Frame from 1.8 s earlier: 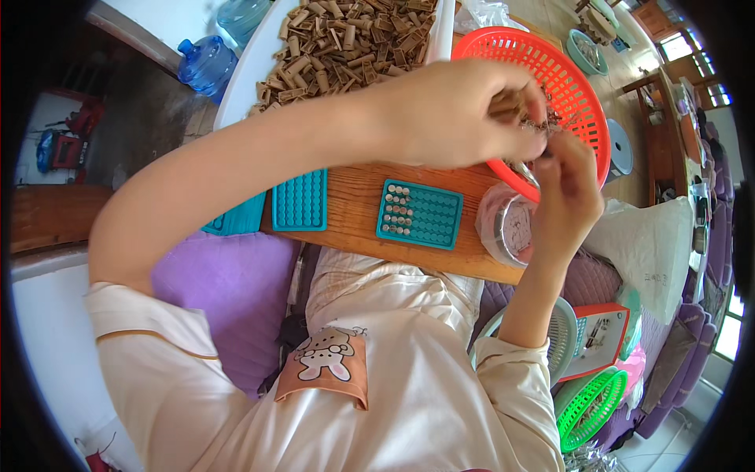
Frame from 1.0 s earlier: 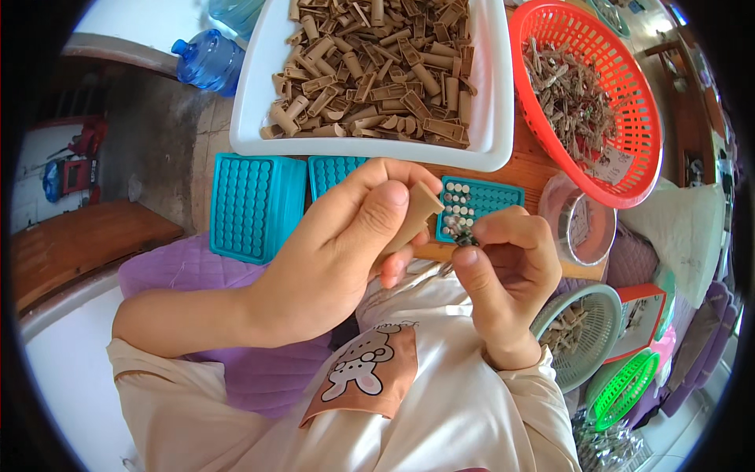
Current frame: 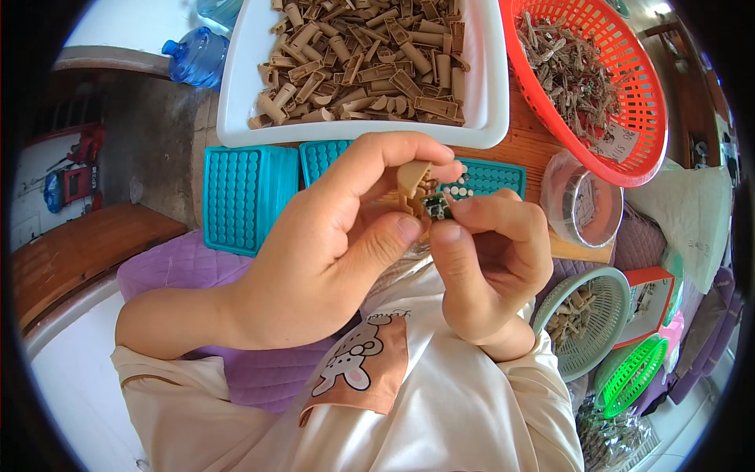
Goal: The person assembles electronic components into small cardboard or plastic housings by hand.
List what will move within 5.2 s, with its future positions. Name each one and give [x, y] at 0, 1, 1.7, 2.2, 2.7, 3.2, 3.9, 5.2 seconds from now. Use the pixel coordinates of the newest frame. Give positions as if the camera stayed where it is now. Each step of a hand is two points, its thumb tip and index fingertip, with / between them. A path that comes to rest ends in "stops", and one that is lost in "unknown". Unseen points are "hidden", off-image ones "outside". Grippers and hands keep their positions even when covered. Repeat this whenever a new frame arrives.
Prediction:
brown plastic half shell: [414, 195] [387, 163] [427, 200] [415, 215] [416, 210] [417, 215] [429, 209] [433, 215]
circuit board with LED wire bundle: [438, 205] [381, 157] [414, 208] [403, 191] [408, 182] [411, 187] [421, 207] [422, 213]
silver button battery: hidden hidden hidden hidden hidden hidden [459, 220] [430, 225]
left hand: [431, 225]/[435, 141] [376, 155]/[389, 94] [422, 231]/[432, 167] [417, 211]/[431, 168] [425, 195]/[432, 168] [428, 198]/[435, 176] [436, 233]/[437, 181] [426, 234]/[440, 201]
right hand: [430, 228]/[459, 213] [412, 212]/[442, 160] [413, 210]/[442, 163] [443, 222]/[434, 184] [475, 174]/[476, 159] [477, 178]/[475, 164] [448, 222]/[475, 210] [485, 215]/[498, 201]

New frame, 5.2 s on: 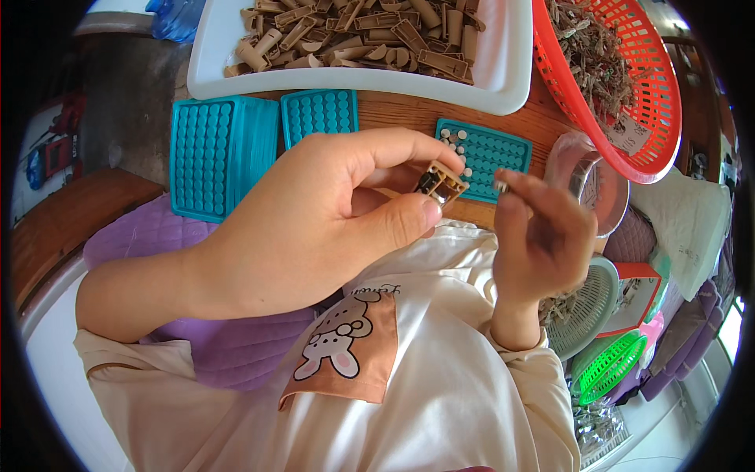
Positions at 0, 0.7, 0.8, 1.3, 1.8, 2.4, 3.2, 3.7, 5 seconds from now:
brown plastic half shell: [442, 186] [429, 181] [430, 185] [439, 196] [441, 198] [432, 224] [447, 220] [420, 137] [485, 196]
circuit board with LED wire bundle: [429, 182] [414, 173] [416, 177] [426, 191] [432, 199] [380, 174] [434, 219] [410, 109] [393, 82]
silver button battery: [500, 185] [428, 191] [429, 195] [439, 203] hidden hidden hidden hidden hidden
silver button battery: hidden hidden hidden [494, 175] [457, 215] hidden hidden [436, 109] hidden
brown plastic half shell: hidden hidden hidden hidden hidden hidden hidden [509, 96] [499, 197]
left hand: [434, 210]/[450, 169] [417, 195]/[443, 184] [423, 198]/[447, 187] [432, 218]/[443, 187] [427, 232]/[437, 190] [394, 244]/[424, 211] [430, 249]/[456, 218] [402, 115]/[435, 83] [511, 282]/[481, 155]
right hand: [496, 191]/[514, 177] [488, 172]/[501, 150] [478, 173]/[487, 153] [492, 177]/[512, 161] [448, 230]/[491, 222] [434, 243]/[446, 211] [436, 49]/[436, 31] [520, 119]/[528, 100] [349, 208]/[362, 185]

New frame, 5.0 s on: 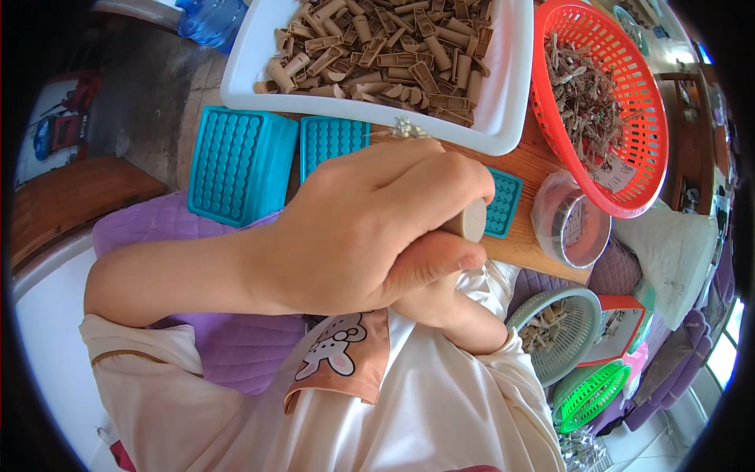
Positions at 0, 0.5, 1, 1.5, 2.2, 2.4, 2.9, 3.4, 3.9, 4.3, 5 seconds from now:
brown plastic half shell: [468, 219] [367, 123] [403, 176] [422, 184] [416, 199] [417, 199] [417, 199] [417, 198] [400, 188] [423, 153] [470, 221]
circuit board with LED wire bundle: [407, 130] [411, 137] hidden hidden [396, 239] [397, 264] [388, 276] [389, 272] [376, 257] [387, 131] [423, 125]
brown plastic half shell: [479, 221] [380, 126] [412, 184] [431, 189] [425, 205] [427, 205] [427, 202] [427, 202] [409, 192] [437, 155] [482, 232]
small clear plastic tab: hidden hidden hidden [584, 227] [590, 221] [567, 213] [457, 185] [453, 179] [426, 172] hidden hidden
left hand: [483, 278]/[467, 189] [361, 64]/[404, 100] [415, 141]/[436, 160] [434, 170]/[438, 155] [429, 166]/[435, 169] [426, 157]/[437, 177] [429, 157]/[442, 187] [429, 157]/[438, 177] [414, 143]/[423, 181] [442, 192]/[445, 141] [446, 324]/[442, 177]
right hand: [362, 224]/[374, 206] [516, 261]/[510, 239] [567, 218]/[570, 212] [592, 224]/[591, 224] [595, 228]/[597, 224] [508, 213]/[518, 207] [471, 187]/[479, 182] [470, 182]/[476, 174] [434, 171]/[440, 165] [500, 182]/[463, 184] [491, 248]/[451, 178]

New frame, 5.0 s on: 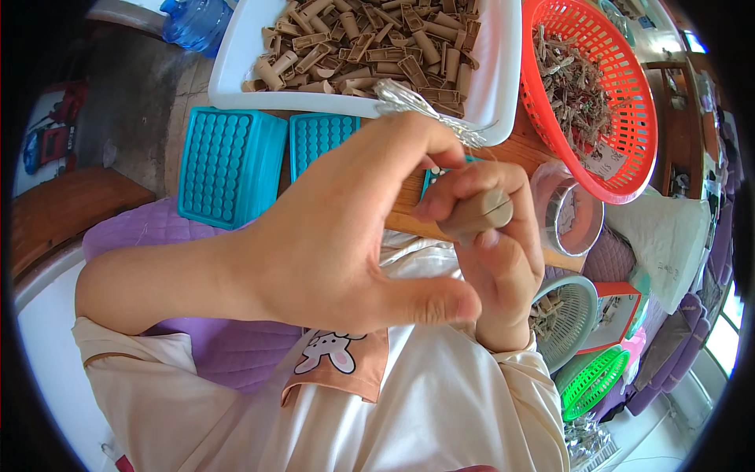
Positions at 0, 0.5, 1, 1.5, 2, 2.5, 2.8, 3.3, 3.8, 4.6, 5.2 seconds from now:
brown plastic half shell: [478, 209] [434, 257] hidden hidden hidden hidden hidden hidden hidden hidden hidden
circuit board with LED wire bundle: [427, 112] [444, 142] hidden hidden hidden hidden hidden hidden hidden hidden hidden
brown plastic half shell: [491, 219] [436, 269] hidden hidden hidden hidden hidden hidden hidden hidden hidden
brown plastic half shell: hidden hidden hidden hidden hidden [398, 133] [384, 160] [373, 172] [383, 186] [390, 194] [385, 186]
circuit board with LED wire bundle: hidden hidden hidden hidden hidden hidden hidden [629, 91] [680, 141] [451, 209] [437, 199]
left hand: [458, 316]/[447, 165] [453, 315]/[479, 201] [359, 315]/[385, 253] [327, 275]/[350, 236] [332, 258]/[357, 218] [398, 128]/[398, 98] [397, 134]/[387, 101] [390, 132]/[391, 132] [402, 149]/[403, 158] [442, 232]/[454, 178] [425, 221]/[414, 187]
right hand: [501, 235]/[456, 166] [409, 292]/[402, 244] [545, 315]/[546, 290] [483, 110]/[477, 92] [455, 87]/[449, 84] [402, 197]/[436, 162] [591, 96]/[594, 91] [618, 94]/[638, 75] [681, 135]/[714, 141] [449, 219]/[470, 178] [436, 217]/[460, 190]

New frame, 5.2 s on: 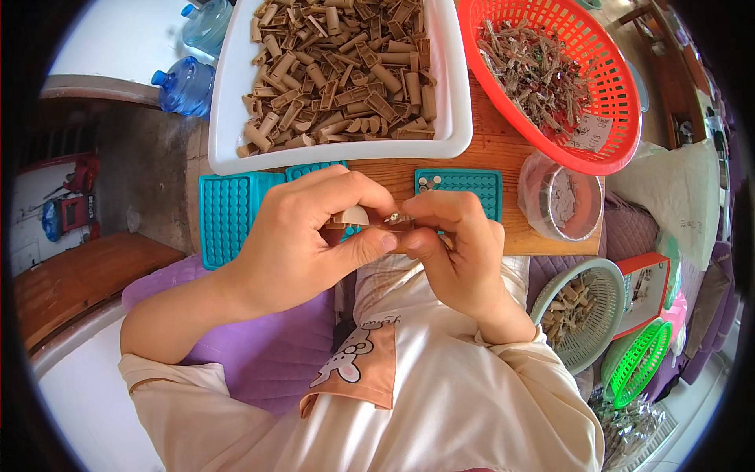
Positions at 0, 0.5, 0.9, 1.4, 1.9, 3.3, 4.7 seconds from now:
brown plastic half shell: [348, 219] [342, 206] [349, 173] [367, 189] [365, 181] [349, 157] [343, 159]
circuit board with LED wire bundle: [395, 221] [397, 209] [403, 189] [395, 198] [393, 193] [345, 154] [342, 155]
left hand: [387, 241]/[375, 215] [390, 236]/[386, 210] [343, 163]/[374, 153] [384, 220]/[381, 164] [384, 215]/[377, 158] [326, 143]/[347, 113] [328, 147]/[336, 112]
right hand: [399, 236]/[411, 208] [392, 233]/[411, 203] [406, 211]/[417, 185] [404, 215]/[416, 201] [397, 213]/[407, 201] [371, 207]/[387, 136] [370, 200]/[380, 164]

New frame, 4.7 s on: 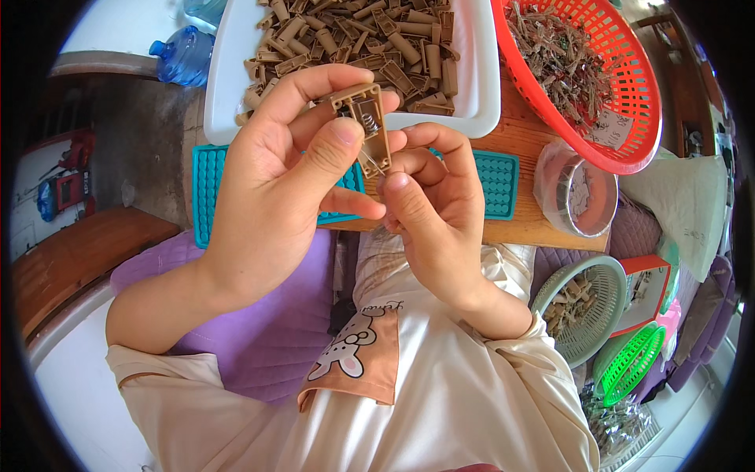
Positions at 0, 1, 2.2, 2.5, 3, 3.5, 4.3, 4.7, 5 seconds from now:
brown plastic half shell: [366, 130] [379, 149] [414, 199] [414, 197] [418, 204] [400, 187] [411, 198] [415, 201] [419, 201]
circuit board with LED wire bundle: [363, 125] [376, 145] [405, 195] [406, 196] [415, 210] [388, 182] [398, 196] [403, 200] [409, 201]
silver button battery: hidden hidden [455, 166] [434, 198] [429, 208] [398, 195] [407, 207] [413, 210] [417, 211]
left hand: [352, 114]/[359, 75] [359, 135]/[375, 98] [427, 217]/[423, 163] [422, 226]/[419, 162] [422, 235]/[427, 184] [395, 201]/[422, 179] [403, 217]/[425, 193] [415, 222]/[428, 196] [422, 224]/[432, 188]
right hand: [392, 180]/[405, 139] [398, 191]/[413, 119] [459, 174]/[459, 163] [424, 203]/[448, 198] [411, 214]/[433, 213] [471, 175]/[472, 159] [455, 174]/[467, 170] [484, 173]/[489, 163] [487, 186]/[496, 173]

